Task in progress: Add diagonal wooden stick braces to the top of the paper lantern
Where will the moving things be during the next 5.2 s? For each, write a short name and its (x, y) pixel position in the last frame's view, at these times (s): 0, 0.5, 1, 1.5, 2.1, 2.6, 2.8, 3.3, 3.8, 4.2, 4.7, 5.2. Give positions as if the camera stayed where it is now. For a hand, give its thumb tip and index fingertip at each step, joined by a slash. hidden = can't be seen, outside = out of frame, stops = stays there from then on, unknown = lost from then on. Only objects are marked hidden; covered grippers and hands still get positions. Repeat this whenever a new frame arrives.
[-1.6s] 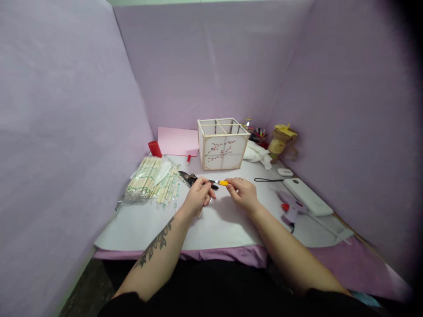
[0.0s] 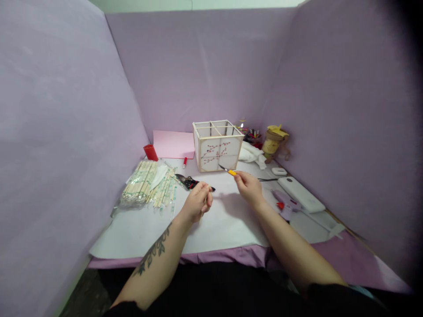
yellow craft knife: (235, 174) (222, 185) (224, 183) (222, 183) (222, 185) (234, 174) (223, 185) (223, 185) (231, 175) (222, 184) (224, 180) (222, 185)
right hand: (233, 177)/(228, 176) (223, 186)/(219, 186) (228, 182)/(224, 181) (227, 182)/(223, 181) (224, 185)/(219, 185) (232, 177)/(227, 176) (224, 184)/(220, 184) (224, 185)/(220, 185) (230, 178)/(226, 178) (224, 184)/(220, 184) (228, 181)/(224, 180) (224, 185)/(220, 185)

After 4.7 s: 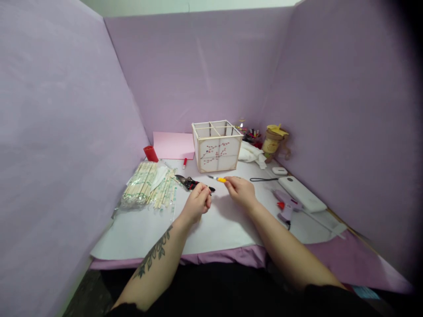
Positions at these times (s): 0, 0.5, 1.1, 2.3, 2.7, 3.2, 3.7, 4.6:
yellow craft knife: (224, 180) (222, 186) (228, 179) (234, 174) (222, 186) (226, 178) (222, 186) (222, 186)
right hand: (228, 181)/(223, 181) (224, 186)/(220, 186) (229, 181)/(225, 181) (234, 176)/(229, 176) (223, 186)/(219, 186) (229, 180)/(226, 179) (223, 186)/(219, 186) (222, 187)/(219, 187)

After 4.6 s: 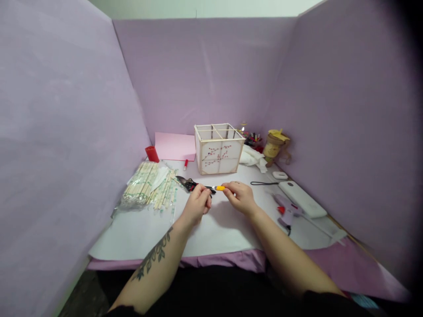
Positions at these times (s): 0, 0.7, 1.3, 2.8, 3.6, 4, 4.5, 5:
yellow craft knife: (223, 188) (230, 181) (223, 189) (226, 185) (222, 182) (223, 188) stops
right hand: (224, 190)/(220, 190) (230, 182)/(226, 182) (223, 189)/(220, 189) (230, 184)/(225, 184) (227, 183)/(223, 184) (223, 189)/(219, 190) stops

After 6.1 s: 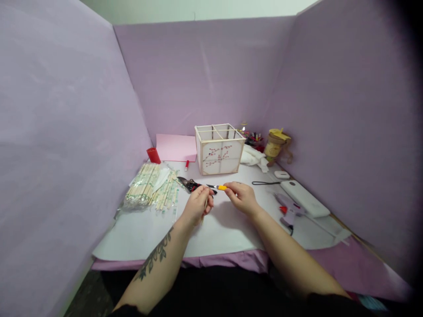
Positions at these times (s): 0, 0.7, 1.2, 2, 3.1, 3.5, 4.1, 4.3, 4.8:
yellow craft knife: (225, 188) (226, 185) (225, 190) (233, 178) (240, 194) stops
thin wooden stick: (205, 207) (206, 208) (205, 212) (207, 211) (189, 196) (187, 158) (213, 134) (213, 135) (217, 135)
left hand: (211, 187)/(212, 193) (214, 189)/(213, 196) (213, 189)/(213, 196) (214, 191)/(212, 198) (191, 182)/(189, 186) (193, 148)/(189, 147) (213, 140)/(216, 133) stops
right hand: (226, 189)/(222, 189) (229, 185)/(225, 184) (226, 189)/(222, 190) (234, 181)/(229, 181) (239, 147)/(233, 139) (236, 148)/(231, 152) (236, 155)/(231, 150) stops

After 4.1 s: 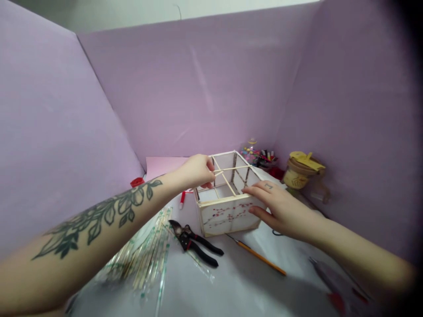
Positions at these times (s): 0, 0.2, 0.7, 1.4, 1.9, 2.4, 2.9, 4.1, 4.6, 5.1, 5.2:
thin wooden stick: (213, 173) (213, 175) (219, 173) (216, 174) (214, 176) (216, 175) (208, 183) (206, 189) (209, 186) stops
lilac hot glue gun: (344, 290) (344, 290) (344, 290) (344, 290) (344, 290) (344, 290) (344, 290) hidden hidden hidden (357, 306)
left hand: (212, 182)/(216, 173) (211, 183)/(214, 171) (212, 179)/(213, 172) (211, 179)/(213, 175) (213, 182)/(216, 175) (214, 182)/(216, 174) (213, 181)/(215, 180) (217, 185)/(214, 182) (212, 188)/(210, 185) stops
right hand: (250, 205)/(241, 195) (250, 206)/(242, 195) (252, 205)/(243, 193) (250, 206)/(242, 193) (249, 206)/(242, 194) (249, 206)/(241, 193) (248, 202)/(239, 195) (217, 175)/(216, 180) (239, 158)/(233, 163) unknown

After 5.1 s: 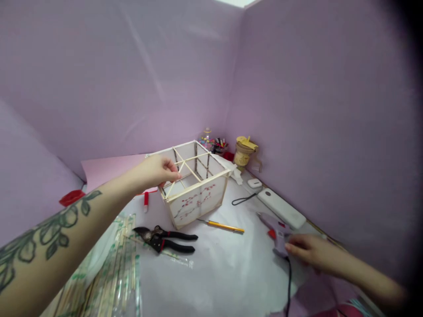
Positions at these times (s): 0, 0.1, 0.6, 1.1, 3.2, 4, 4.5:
thin wooden stick: (175, 178) (176, 178) (175, 178) (174, 179) (236, 225) (238, 232) (242, 238)
lilac hot glue gun: hidden (280, 233) (276, 230) (310, 209) (330, 242) (328, 287) (382, 235)
left hand: (182, 178)/(176, 176) (182, 178)/(175, 176) (183, 177)/(175, 178) (183, 178)/(175, 178) (249, 228)/(230, 223) (245, 237)/(235, 238) (243, 242)/(241, 246)

